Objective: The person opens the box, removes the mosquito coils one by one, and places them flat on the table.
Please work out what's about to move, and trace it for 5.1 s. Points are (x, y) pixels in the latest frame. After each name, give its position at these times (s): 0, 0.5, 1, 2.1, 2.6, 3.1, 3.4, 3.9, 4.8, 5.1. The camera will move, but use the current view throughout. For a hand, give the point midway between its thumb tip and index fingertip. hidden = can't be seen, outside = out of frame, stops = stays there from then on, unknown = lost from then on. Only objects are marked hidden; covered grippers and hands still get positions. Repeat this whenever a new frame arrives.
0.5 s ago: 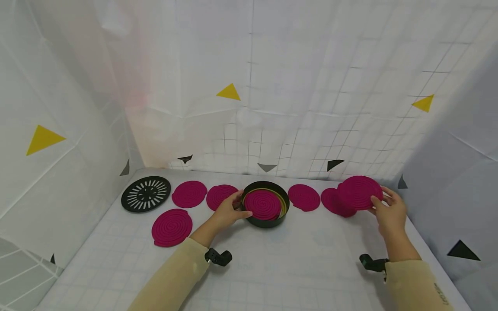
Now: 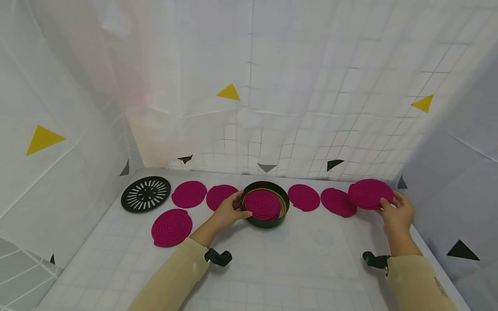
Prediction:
magenta mosquito coil: (370, 194) (375, 196) (377, 200) (377, 205) stops
right hand: (392, 194) (396, 198) (398, 202) (396, 212) (396, 214) (397, 214) stops

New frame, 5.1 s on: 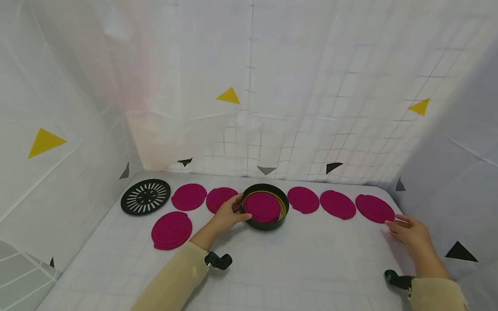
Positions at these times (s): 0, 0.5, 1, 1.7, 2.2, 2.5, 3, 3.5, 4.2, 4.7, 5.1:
right hand: (398, 219) (395, 220) (384, 217) (358, 209) (328, 202) (311, 200) (291, 200) (280, 199) (272, 197) stops

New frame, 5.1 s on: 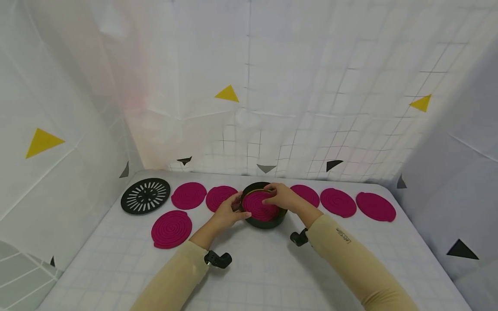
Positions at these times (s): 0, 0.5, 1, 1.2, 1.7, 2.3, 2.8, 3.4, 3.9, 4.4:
magenta mosquito coil: (261, 206) (261, 205) (261, 204) (261, 205) (261, 204) (262, 203) (266, 200) (276, 198) (290, 200) (303, 209)
right hand: (268, 196) (271, 193) (273, 193) (272, 193) (271, 197) (271, 194) (276, 190) (287, 187) (301, 189) (316, 200)

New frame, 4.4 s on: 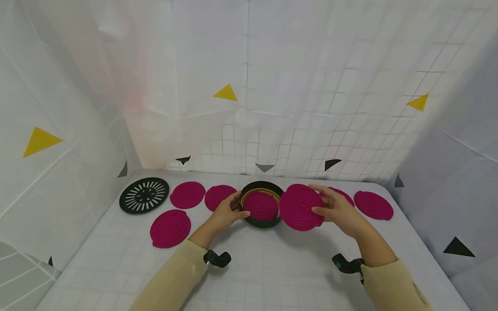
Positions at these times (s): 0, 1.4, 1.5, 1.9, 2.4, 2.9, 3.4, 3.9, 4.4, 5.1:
magenta mosquito coil: (301, 207) (306, 231) (305, 230) (304, 230) (305, 232) (305, 231) (305, 231) (300, 228) stops
right hand: (314, 198) (321, 219) (321, 219) (323, 220) (325, 223) (327, 224) (331, 225) (333, 225) (328, 213) (307, 204)

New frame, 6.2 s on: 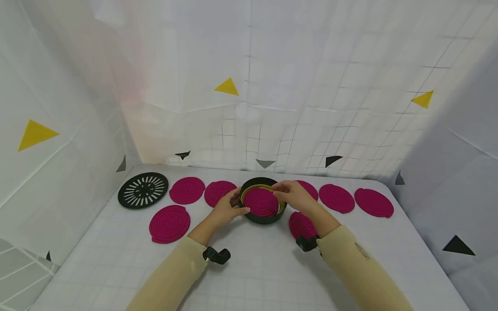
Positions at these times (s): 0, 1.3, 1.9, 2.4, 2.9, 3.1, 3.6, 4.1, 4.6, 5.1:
magenta mosquito coil: (261, 202) (261, 202) (262, 201) (262, 201) (262, 200) (262, 200) (261, 199) (262, 199) (267, 197) (276, 194)
right hand: (278, 191) (266, 192) (268, 190) (271, 188) (271, 188) (271, 188) (270, 188) (271, 189) (278, 186) (288, 183)

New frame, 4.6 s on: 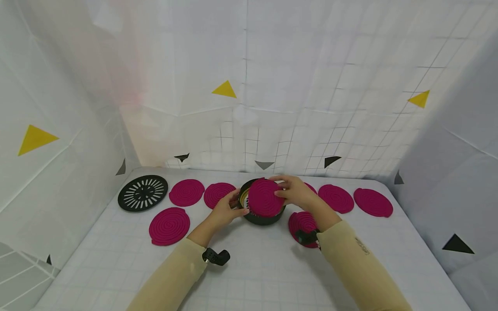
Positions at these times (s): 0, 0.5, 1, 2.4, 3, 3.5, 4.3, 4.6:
magenta mosquito coil: (266, 198) (274, 195) (288, 196) (336, 218) (349, 228) (353, 231) (355, 235) (355, 236)
right hand: (277, 187) (287, 184) (302, 185) (353, 207) (365, 218) (369, 221) (372, 229) (374, 230)

